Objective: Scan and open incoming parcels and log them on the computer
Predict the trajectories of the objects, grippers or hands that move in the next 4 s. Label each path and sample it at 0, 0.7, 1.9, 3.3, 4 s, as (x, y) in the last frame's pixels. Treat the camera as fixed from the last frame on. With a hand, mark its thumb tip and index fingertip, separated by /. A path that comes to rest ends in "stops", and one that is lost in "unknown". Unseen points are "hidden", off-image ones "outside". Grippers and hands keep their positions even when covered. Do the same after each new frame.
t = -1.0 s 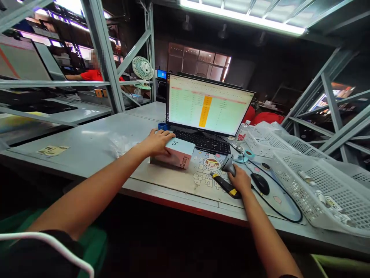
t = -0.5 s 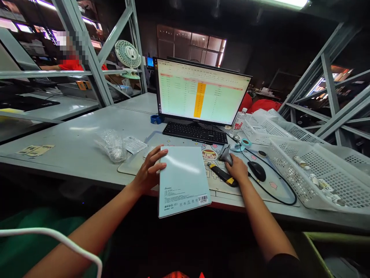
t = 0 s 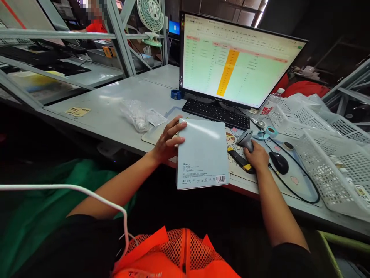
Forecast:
light blue and pink box: (202, 154) (198, 152) (191, 146) (194, 149) (206, 136)
left hand: (188, 146)/(183, 137) (184, 142)/(180, 134) (171, 135)/(181, 128) (227, 118)/(224, 112) (200, 140)/(201, 135)
right hand: (245, 148)/(251, 140) (245, 148)/(251, 141) (275, 162)/(275, 154) stops

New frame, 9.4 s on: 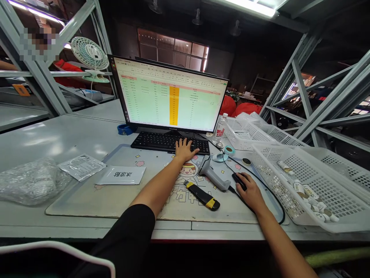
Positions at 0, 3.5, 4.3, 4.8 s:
bubble-wrapped small bottle: (32, 182) hidden (163, 186) (163, 186)

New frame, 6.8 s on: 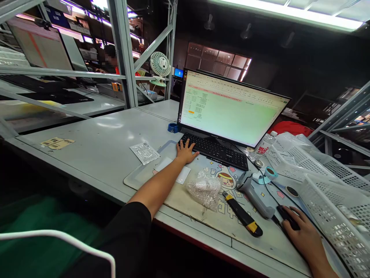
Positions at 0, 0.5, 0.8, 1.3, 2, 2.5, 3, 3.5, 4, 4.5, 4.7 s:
grey barcode scanner: (253, 195) (253, 195) (253, 195) (253, 195) (252, 190) (250, 188) (245, 226) (255, 191) (260, 201) stops
black computer mouse: (288, 218) (288, 217) (287, 215) (288, 215) (302, 228) (302, 228) (302, 228) (302, 228) (290, 210) stops
white printed sachet: (173, 170) (173, 170) (173, 170) (173, 170) (166, 196) (193, 223) (202, 210) (163, 188) (149, 152) (169, 179) (172, 180)
left hand: (199, 152)/(194, 143) (199, 152)/(194, 143) (199, 152)/(196, 145) (199, 151)/(196, 145) (163, 222)/(170, 196) (194, 211)/(200, 191) (194, 219)/(202, 220) (148, 189)/(164, 180) (151, 157)/(145, 148) (160, 182)/(163, 171) (167, 188)/(166, 172)
right hand: (284, 218)/(283, 207) (285, 217)/(282, 208) (283, 215)/(282, 205) (283, 214)/(282, 205) (264, 208)/(265, 197) (249, 196)/(256, 191) (248, 250)/(244, 237) (256, 202)/(259, 201) (274, 199)/(275, 192) (283, 210)/(283, 198) (284, 211)/(282, 201)

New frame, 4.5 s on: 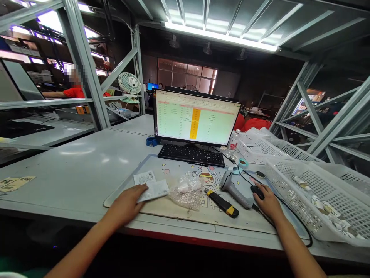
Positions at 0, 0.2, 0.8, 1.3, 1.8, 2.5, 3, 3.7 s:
white printed sachet: (153, 191) (155, 191) (155, 189) (155, 187) (155, 187) (157, 184) (205, 236) hidden
silver-white printed sachet: (145, 179) (145, 179) (145, 179) (145, 179) (145, 179) (146, 177) (201, 204) hidden
left hand: (144, 197)/(146, 186) (152, 200)/(150, 186) (209, 167)/(207, 160) (223, 171)/(218, 160) (178, 180)/(178, 173) (152, 190)/(152, 180) (186, 212)/(186, 204) (191, 192)/(188, 180)
right hand: (255, 192)/(254, 182) (256, 193)/(255, 185) (257, 192)/(255, 187) (256, 192)/(254, 186) (253, 194)/(252, 187) (254, 193)/(253, 184) (209, 256)/(208, 201) (247, 145)/(248, 151)

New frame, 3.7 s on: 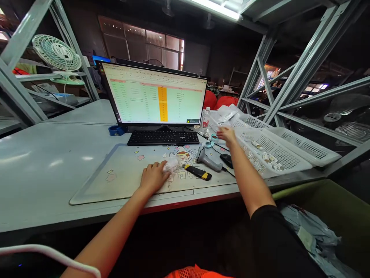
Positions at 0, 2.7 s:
left hand: (168, 171)/(165, 162) outside/(184, 250)
right hand: (213, 121)/(215, 126) (223, 161)/(223, 156)

